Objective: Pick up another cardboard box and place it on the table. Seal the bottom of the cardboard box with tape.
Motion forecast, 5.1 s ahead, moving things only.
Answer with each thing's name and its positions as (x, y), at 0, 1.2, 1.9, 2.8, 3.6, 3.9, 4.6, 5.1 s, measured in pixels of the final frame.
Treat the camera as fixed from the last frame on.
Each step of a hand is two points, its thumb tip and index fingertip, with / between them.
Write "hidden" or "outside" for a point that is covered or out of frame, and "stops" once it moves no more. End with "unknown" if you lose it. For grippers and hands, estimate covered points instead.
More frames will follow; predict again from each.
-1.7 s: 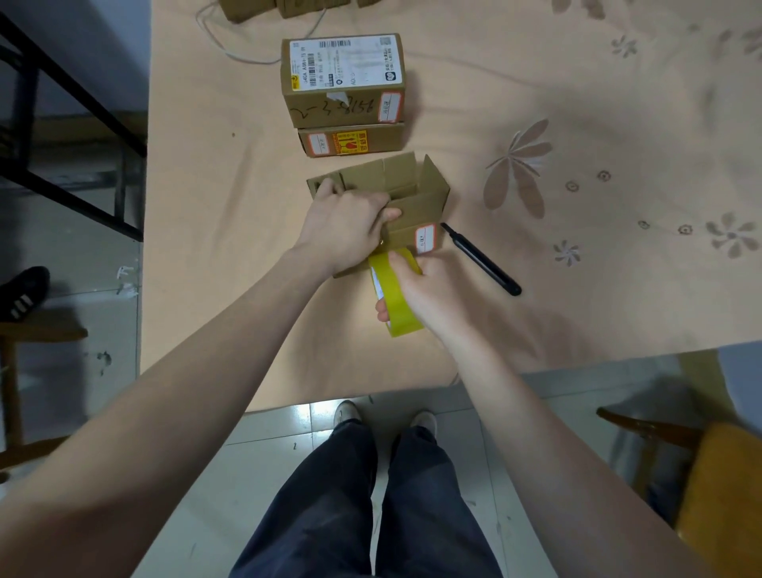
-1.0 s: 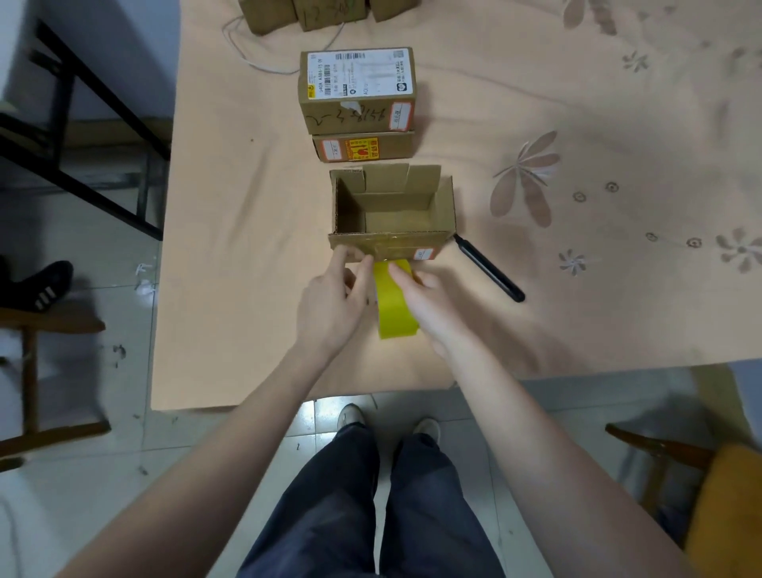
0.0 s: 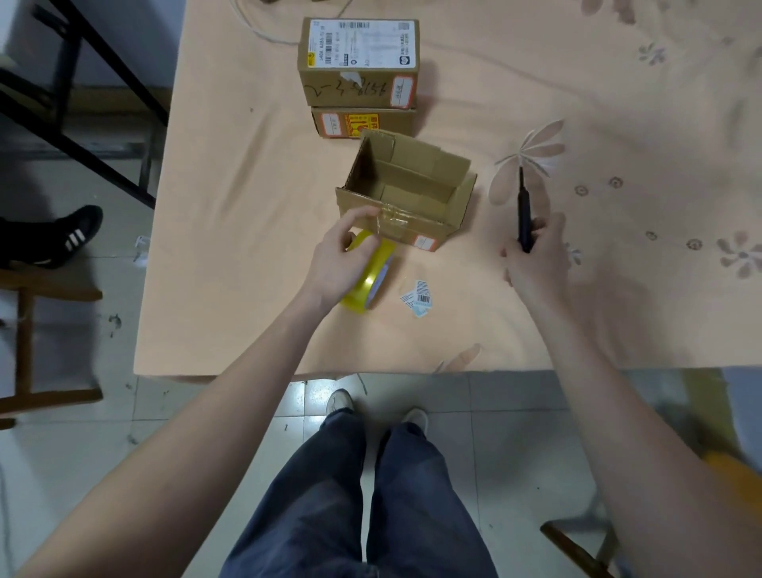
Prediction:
small open cardboard box: (406, 188) (417, 189) (420, 183) (412, 181) (404, 178) (405, 211) stops
yellow tape roll: (369, 274) (368, 272) (371, 255) (358, 275) (331, 233) (350, 179) (643, 23) (662, 11)
black utility knife: (525, 220) (417, 238) (418, 242) (458, 315) stops
left hand: (373, 238)/(382, 213) (378, 243)/(389, 204) (381, 236)/(390, 183) (368, 248)/(344, 191) (330, 221)/(303, 163) (358, 211)/(312, 108) outside outside
right hand: (514, 238)/(525, 228) (415, 234)/(410, 236) (439, 239)/(430, 238) (426, 214)/(437, 199) (357, 171)/(378, 207) (425, 133)/(396, 179) (627, 54)/outside (544, 67)/(623, 7)

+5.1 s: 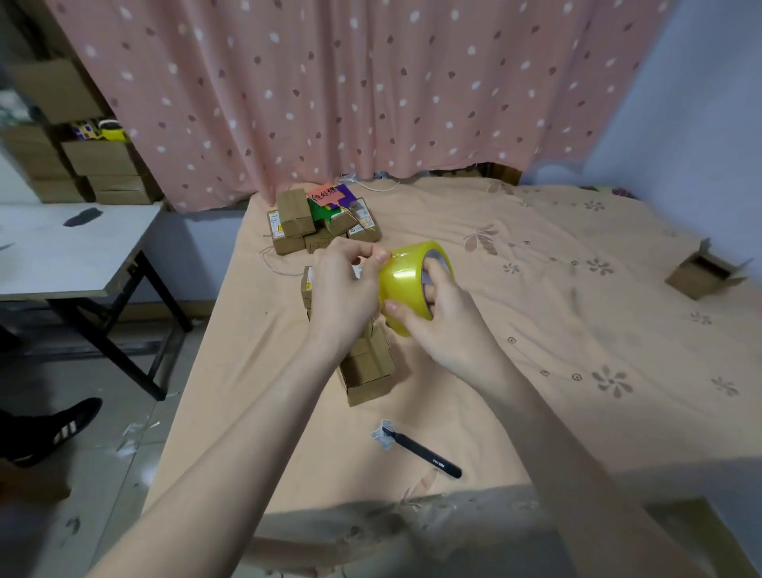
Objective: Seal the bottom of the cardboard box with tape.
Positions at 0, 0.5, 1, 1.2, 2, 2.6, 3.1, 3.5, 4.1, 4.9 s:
yellow tape roll: (414, 284) (429, 292) (429, 267) (431, 262) (425, 272) (423, 284) (421, 308) (420, 317) (418, 326) (420, 307)
left hand: (379, 249)/(386, 256) (404, 245)/(404, 240) (427, 255)/(416, 220) (430, 255)/(409, 211) (414, 259)/(396, 224) (413, 266)/(425, 249) (402, 264)/(417, 260) (408, 274)/(413, 267) (401, 274)/(408, 280) (370, 241)/(383, 247)
right hand: (383, 299)/(404, 283) (411, 276)/(417, 281) (418, 277)/(417, 250) (419, 280)/(420, 249) (401, 306)/(413, 259) (412, 317)/(406, 272) (422, 323)/(408, 285) (430, 332)/(402, 293) (424, 339)/(398, 303) (422, 310)/(398, 286)

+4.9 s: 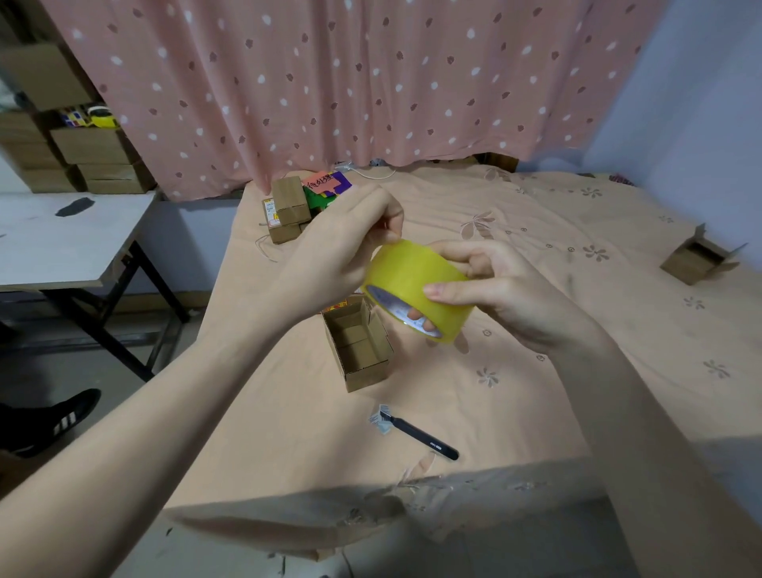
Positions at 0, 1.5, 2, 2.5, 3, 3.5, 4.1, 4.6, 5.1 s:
yellow tape roll: (418, 291) (423, 299) (420, 299) (428, 283) (428, 275) (427, 275) (421, 276) (422, 277) (422, 291)
left hand: (368, 225)/(381, 231) (371, 236)/(375, 245) (359, 245)/(385, 245) (360, 199)/(390, 218) (371, 218)/(371, 237) (384, 252)/(383, 235) (384, 249)/(381, 231) (382, 250)/(387, 232) (409, 249)/(401, 253)
right hand: (421, 293)/(397, 269) (412, 300)/(394, 273) (414, 297)/(397, 274) (422, 285)/(408, 253) (413, 280)/(400, 250) (418, 280)/(403, 251) (413, 288)/(405, 249) (407, 293)/(410, 245) (405, 290)/(417, 227)

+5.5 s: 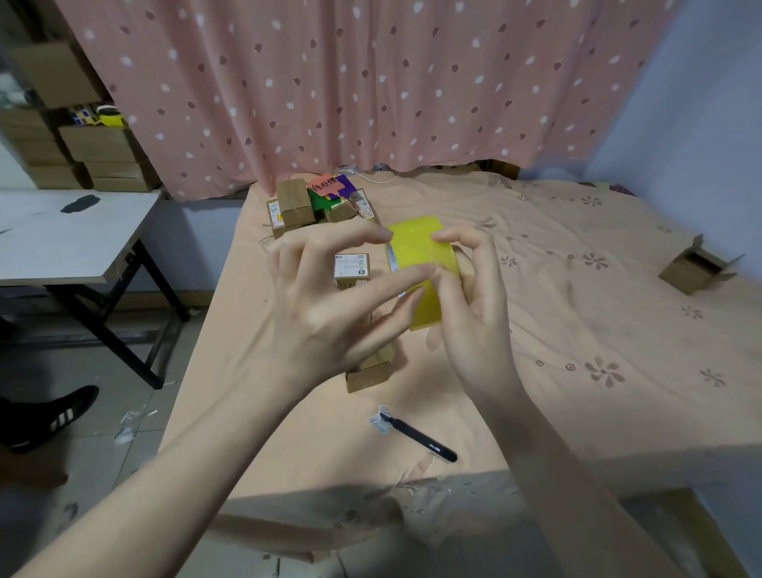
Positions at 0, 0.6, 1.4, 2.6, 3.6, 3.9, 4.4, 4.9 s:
yellow tape roll: (423, 269) (418, 285) (425, 288) (418, 273) (424, 278) (403, 290) (418, 293) (424, 301)
left hand: (415, 267)/(431, 253) (424, 292)/(430, 256) (410, 242)/(406, 255) (391, 239)/(407, 224) (418, 220)/(411, 219) (387, 203)/(384, 224) (376, 228)/(381, 233) (398, 245)/(391, 228)
right hand: (434, 266)/(431, 241) (437, 264)/(432, 253) (432, 254)/(429, 254) (425, 229)/(427, 232) (413, 247)/(408, 228) (411, 270)/(430, 222) (404, 275)/(433, 253) (401, 272)/(436, 255)

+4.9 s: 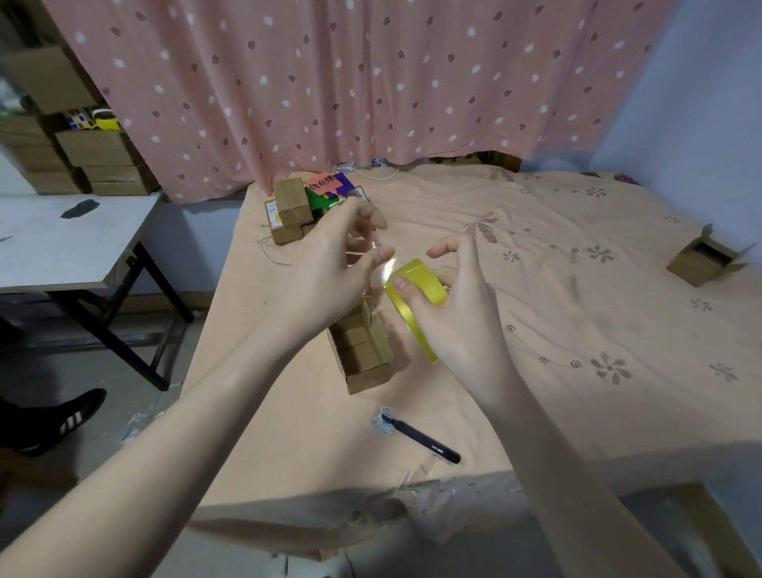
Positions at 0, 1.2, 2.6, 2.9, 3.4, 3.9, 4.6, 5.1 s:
small open cardboard box: (361, 348) (361, 348) (361, 348) (361, 348) (350, 304) (364, 306) (375, 310) (368, 318)
yellow tape roll: (418, 305) (434, 385) (420, 321) (418, 321) (418, 324) (433, 340) (415, 385) (395, 384)
left hand: (390, 246)/(382, 229) (380, 315)/(378, 315) (359, 332)/(357, 333) (360, 339)/(358, 339) (374, 347)/(369, 352) (372, 347)/(368, 345) (378, 360)/(384, 352) (361, 364)/(376, 358)
right hand: (394, 275)/(429, 257) (410, 356)/(431, 351) (394, 319)/(407, 308) (395, 321)/(405, 309) (399, 324)/(408, 314) (412, 334)/(422, 327) (397, 357)/(402, 356) (380, 361)/(380, 355)

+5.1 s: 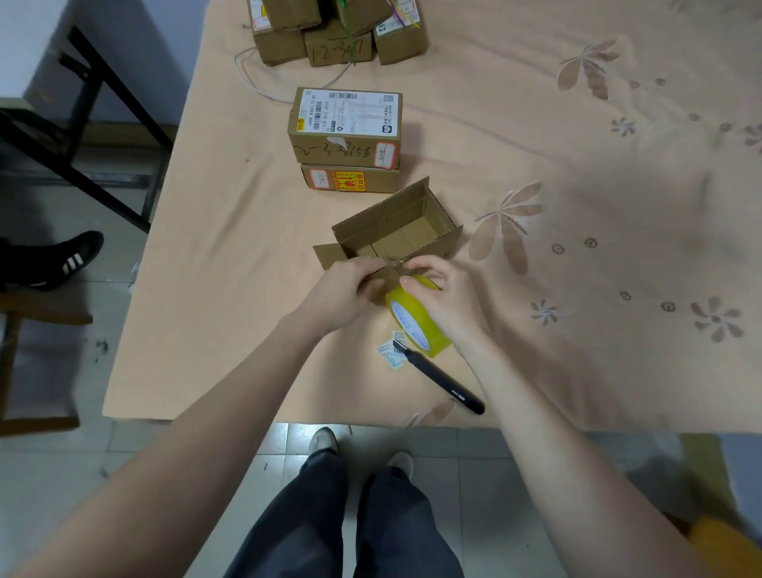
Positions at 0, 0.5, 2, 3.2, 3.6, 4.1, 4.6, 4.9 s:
small open cardboard box: (391, 236) (378, 233) (376, 238) (356, 241) (358, 242) (363, 262) stops
yellow tape roll: (418, 316) (408, 320) (374, 313) (358, 327) (357, 326) (321, 335) (321, 341) (325, 340)
black utility knife: (442, 378) (442, 378) (442, 378) (442, 378) (442, 378) (428, 383) (426, 346) (407, 336)
left hand: (374, 279)/(395, 272) (401, 266)/(396, 279) (368, 252)/(355, 257) (323, 270)/(310, 282) (353, 291)/(350, 268) (328, 291)/(332, 280) (338, 304)/(341, 281) (344, 299)/(341, 278)
right hand: (401, 280)/(401, 271) (391, 272)/(389, 268) (359, 279)/(362, 299) (347, 289)/(346, 303) (416, 336)/(412, 332) (444, 362)/(438, 360) (441, 349)/(437, 347) (405, 328)/(417, 319)

